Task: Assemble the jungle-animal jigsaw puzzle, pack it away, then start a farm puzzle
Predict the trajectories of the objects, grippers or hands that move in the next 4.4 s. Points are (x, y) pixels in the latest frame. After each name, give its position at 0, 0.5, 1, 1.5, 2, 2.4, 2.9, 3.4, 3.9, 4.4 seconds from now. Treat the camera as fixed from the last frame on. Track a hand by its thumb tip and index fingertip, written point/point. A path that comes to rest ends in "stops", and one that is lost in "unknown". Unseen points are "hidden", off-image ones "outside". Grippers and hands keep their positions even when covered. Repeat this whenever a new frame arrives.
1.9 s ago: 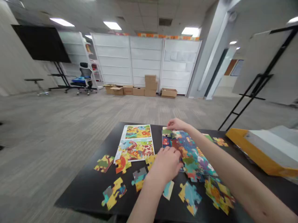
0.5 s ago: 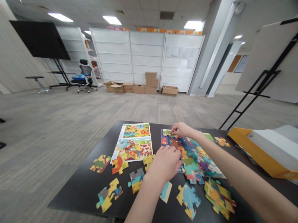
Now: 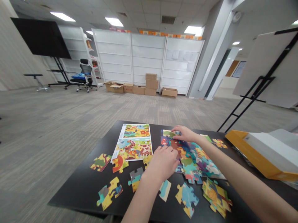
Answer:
green bush and brown trunk puzzle piece: (101, 162) (101, 162) (101, 162) (101, 162) (101, 162) (101, 162) (101, 162) (101, 160) (129, 155) (182, 152)
left hand: (178, 161)/(175, 159) (171, 160)/(168, 157) (161, 152)/(160, 149) (147, 150)/(149, 150) (152, 167)/(149, 157) (152, 168)/(151, 157) (144, 151)/(141, 148) (106, 162)/(99, 158) (132, 157)/(134, 139) (178, 158)/(182, 140)
right hand: (173, 138)/(171, 134) (171, 136)/(169, 133) (171, 137)/(169, 133) (184, 135)/(182, 132) (194, 139)/(192, 140) (192, 142)/(190, 143) (191, 143)/(189, 143) (190, 143)/(188, 145) (190, 144)/(188, 145) (188, 151)/(185, 153)

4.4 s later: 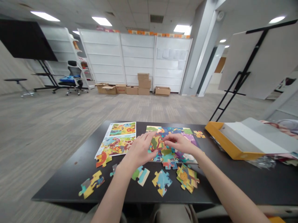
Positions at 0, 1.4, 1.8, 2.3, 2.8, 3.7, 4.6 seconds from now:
green bush and brown trunk puzzle piece: (156, 143) (160, 143) (160, 143) (161, 142) (190, 134) stops
left hand: (155, 149)/(158, 133) (154, 146)/(156, 141) (153, 146)/(157, 139) (154, 144)/(157, 138) (157, 144)/(160, 139) (155, 145)/(157, 142) (157, 146)/(158, 146)
right hand: (164, 142)/(163, 144) (164, 137)/(163, 136) (163, 137)/(164, 137) (164, 138)/(164, 136) (190, 132)/(192, 131) (190, 137)/(194, 136) (188, 134)/(189, 133)

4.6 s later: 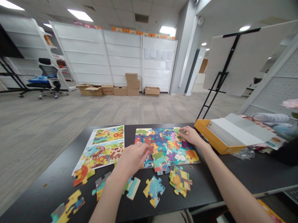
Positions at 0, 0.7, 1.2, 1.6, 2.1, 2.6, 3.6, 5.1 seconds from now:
yellow-orange puzzle piece with brown trunk: (182, 179) (182, 179) (182, 179) (182, 179) (182, 179) (182, 178) (169, 144) (172, 132)
left hand: (147, 151)/(148, 150) (147, 152)/(148, 151) (147, 152)/(148, 152) (148, 153)/(149, 153) (155, 153)/(156, 152) (179, 190)/(180, 169) (165, 152)/(161, 136) (151, 156)/(148, 148)
right hand: (179, 134)/(179, 132) (182, 139)/(177, 135) (183, 140)/(178, 136) (183, 140)/(178, 136) (183, 139)/(178, 135) (182, 133)/(179, 131) (169, 139)/(169, 140) (176, 130)/(176, 130)

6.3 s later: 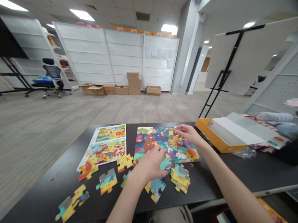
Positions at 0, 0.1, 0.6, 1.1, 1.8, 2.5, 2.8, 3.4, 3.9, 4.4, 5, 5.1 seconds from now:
yellow-orange puzzle piece with brown trunk: (173, 134) (173, 134) (173, 135) (171, 135) (169, 139) (167, 141) (166, 141) (146, 141) (142, 138) stops
left hand: (165, 172)/(168, 154) (166, 172)/(168, 155) (168, 175)/(168, 157) (166, 169)/(167, 156) (168, 171)/(168, 158) (169, 172)/(169, 160) (171, 174)/(169, 159) (139, 150)/(138, 145) (142, 152)/(140, 146) (144, 152)/(139, 147) stops
right hand: (175, 131)/(176, 131) (175, 133)/(176, 132) (175, 132)/(175, 133) (174, 133)/(175, 133) (172, 135)/(172, 135) (169, 137)/(169, 137) (167, 139)/(167, 138) (146, 138)/(149, 137) (143, 136)/(144, 136) (144, 137)/(142, 137) (143, 135)/(142, 135) (143, 135)/(142, 134)

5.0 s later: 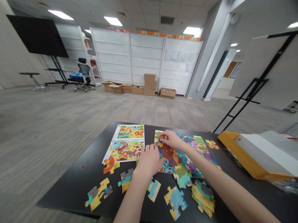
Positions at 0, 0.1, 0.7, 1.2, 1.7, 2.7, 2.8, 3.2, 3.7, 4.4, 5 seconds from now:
red and yellow lion puzzle piece: (111, 165) (111, 165) (111, 165) (111, 165) (111, 165) (111, 165) (111, 165) (111, 165) (112, 163) (113, 161) (147, 166)
left hand: (164, 157)/(158, 149) (164, 157)/(157, 149) (164, 157)/(158, 149) (164, 157)/(157, 148) (164, 157)/(157, 148) (152, 148)/(152, 142) (141, 147)/(143, 144) (106, 161)/(109, 153) (138, 171)/(140, 155) (114, 170)/(113, 154) (146, 160)/(141, 159)
right hand: (161, 139)/(159, 138) (161, 139)/(160, 137) (162, 141)/(159, 138) (161, 140)/(158, 138) (161, 140)/(158, 138) (165, 138)/(161, 133) (171, 137)/(168, 131) (196, 142)/(194, 139) (195, 144)/(192, 143) (199, 142)/(195, 142) (200, 140)/(197, 140)

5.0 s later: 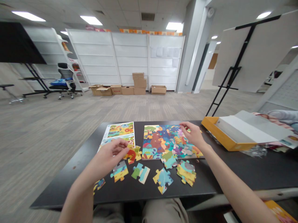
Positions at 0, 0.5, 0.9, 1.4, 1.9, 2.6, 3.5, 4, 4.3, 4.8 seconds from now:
red and yellow lion puzzle piece: (132, 154) (172, 144) (185, 135) (194, 139) (190, 140) (185, 134) (181, 139) (176, 141) stops
left hand: (130, 149)/(128, 149) (168, 140)/(166, 140) (165, 142)/(168, 140) (163, 143)/(163, 143) (160, 145)/(160, 145) (167, 146)/(168, 147) (175, 149)/(173, 146) (170, 148)/(169, 146) (166, 147)/(167, 147) (166, 147)/(172, 148)
right hand: (181, 127)/(180, 127) (178, 136)/(175, 137) (185, 130)/(185, 131) (192, 132)/(193, 134) (189, 133)/(190, 135) (187, 132)/(189, 131) (184, 137)/(188, 138) (179, 139)/(185, 138) (176, 141)/(177, 140) (174, 150)/(171, 139)

